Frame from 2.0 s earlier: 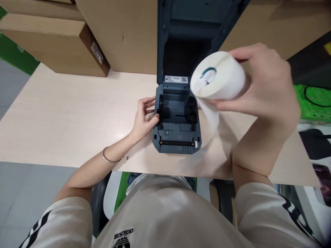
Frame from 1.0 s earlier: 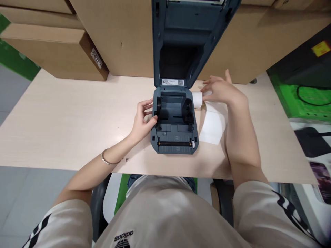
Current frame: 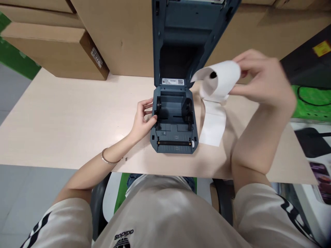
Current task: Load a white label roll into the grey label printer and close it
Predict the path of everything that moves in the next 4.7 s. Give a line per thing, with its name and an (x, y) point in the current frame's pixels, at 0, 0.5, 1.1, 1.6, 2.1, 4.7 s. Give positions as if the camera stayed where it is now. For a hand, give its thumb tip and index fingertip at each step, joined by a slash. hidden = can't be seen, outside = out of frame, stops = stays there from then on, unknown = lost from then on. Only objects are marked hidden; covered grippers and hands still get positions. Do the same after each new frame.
small white paper roll: (220, 79) (173, 109) (170, 111) (173, 112) (172, 112) hidden
grey label printer with hinged lid: (174, 94) (174, 94) (174, 94) (174, 94) (174, 94) (177, 116)
left hand: (158, 117)/(151, 103) (158, 117)/(151, 103) (158, 117)/(152, 102) (158, 117)/(151, 102) (158, 117)/(152, 102) (165, 171)/(171, 157)
right hand: (213, 89)/(215, 83) (175, 109)/(173, 106) (171, 106)/(174, 115) (186, 135)/(183, 131) (177, 142)/(172, 142) (167, 132)/(157, 96)

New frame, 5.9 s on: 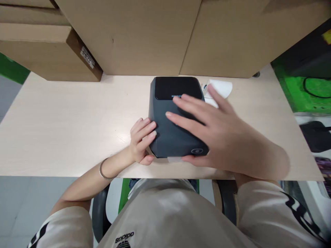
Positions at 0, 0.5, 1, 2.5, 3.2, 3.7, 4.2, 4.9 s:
large white label roll: (219, 88) (219, 88) (219, 88) (219, 88) (220, 86) (214, 89) (200, 94) (174, 106)
small white paper roll: hidden (171, 112) (171, 112) (176, 107) (198, 91) stops
grey label printer with hinged lid: (178, 118) (175, 103) (172, 92) stops
left hand: (152, 159)/(155, 131) (159, 152)/(167, 131) (161, 182)/(175, 160) (154, 128)/(159, 124) (153, 127)/(158, 122) (153, 127)/(159, 123) (153, 127)/(159, 123) (153, 127)/(158, 126)

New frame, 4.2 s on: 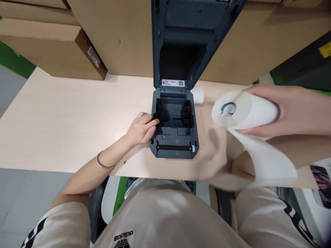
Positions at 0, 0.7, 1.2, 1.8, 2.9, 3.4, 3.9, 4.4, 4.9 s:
large white label roll: (202, 98) (176, 108) (173, 109) stops
grey label printer with hinged lid: (174, 94) (174, 94) (174, 94) (174, 94) (175, 94) (179, 98) (179, 120) stops
left hand: (154, 127)/(160, 124) (155, 127)/(159, 126) (155, 127)/(159, 125) (155, 127)/(159, 125) (162, 156)/(171, 146) (152, 158)/(148, 134) (149, 174)/(160, 150) (160, 159)/(168, 152) (161, 160)/(166, 149)

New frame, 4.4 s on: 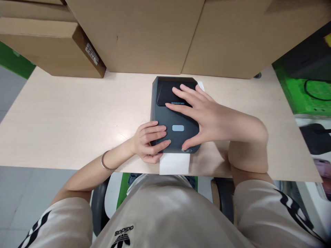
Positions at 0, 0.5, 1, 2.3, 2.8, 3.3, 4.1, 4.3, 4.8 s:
large white label roll: (173, 106) (173, 106) (173, 106) (173, 106) (173, 106) (173, 106) (173, 106) (172, 105) (177, 93)
grey label printer with hinged lid: (176, 115) (177, 115) (176, 115) hidden hidden hidden (173, 89) stops
left hand: (161, 154)/(168, 147) (161, 155)/(166, 144) (161, 158)/(172, 135) (154, 138)/(158, 118) (161, 136)/(163, 114) (157, 133)/(163, 117) (158, 132)/(160, 117) (157, 132)/(159, 121) (156, 131)/(159, 122)
right hand: (180, 147)/(166, 105) (189, 153)/(173, 117) (181, 150)/(167, 114) unknown

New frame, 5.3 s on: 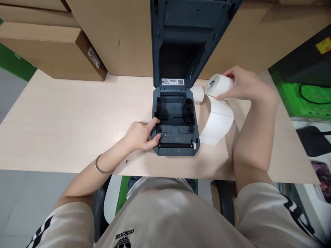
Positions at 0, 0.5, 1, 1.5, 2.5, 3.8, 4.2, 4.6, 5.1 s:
large white label roll: (219, 85) (213, 91) (215, 95) stops
small white paper roll: (198, 94) (198, 94) (195, 96) (212, 84) (166, 108) (173, 112) stops
left hand: (159, 134)/(160, 124) (159, 133)/(160, 124) (159, 133)/(160, 124) (159, 133)/(160, 124) (159, 133)/(160, 123) (159, 135)/(164, 118) (171, 160)/(174, 147) (171, 158)/(173, 148) (167, 159)/(182, 174)
right hand: (216, 96)/(222, 78) (210, 96)/(208, 85) (196, 101)/(199, 99) (221, 86)/(225, 84) (178, 118)/(171, 107) (184, 165)/(181, 157) unknown

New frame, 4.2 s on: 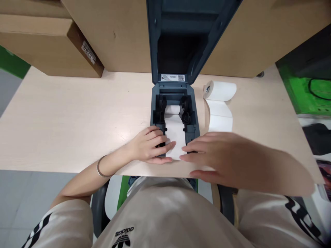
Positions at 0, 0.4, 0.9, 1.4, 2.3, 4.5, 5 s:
grey label printer with hinged lid: (174, 91) (174, 91) (175, 88) (180, 115) (176, 116) hidden (174, 90)
left hand: (171, 160)/(174, 147) (171, 158)/(173, 148) (167, 158)/(182, 175) (170, 159)/(172, 177) (162, 163)/(170, 147) (164, 167)/(175, 150) (152, 136)/(164, 116)

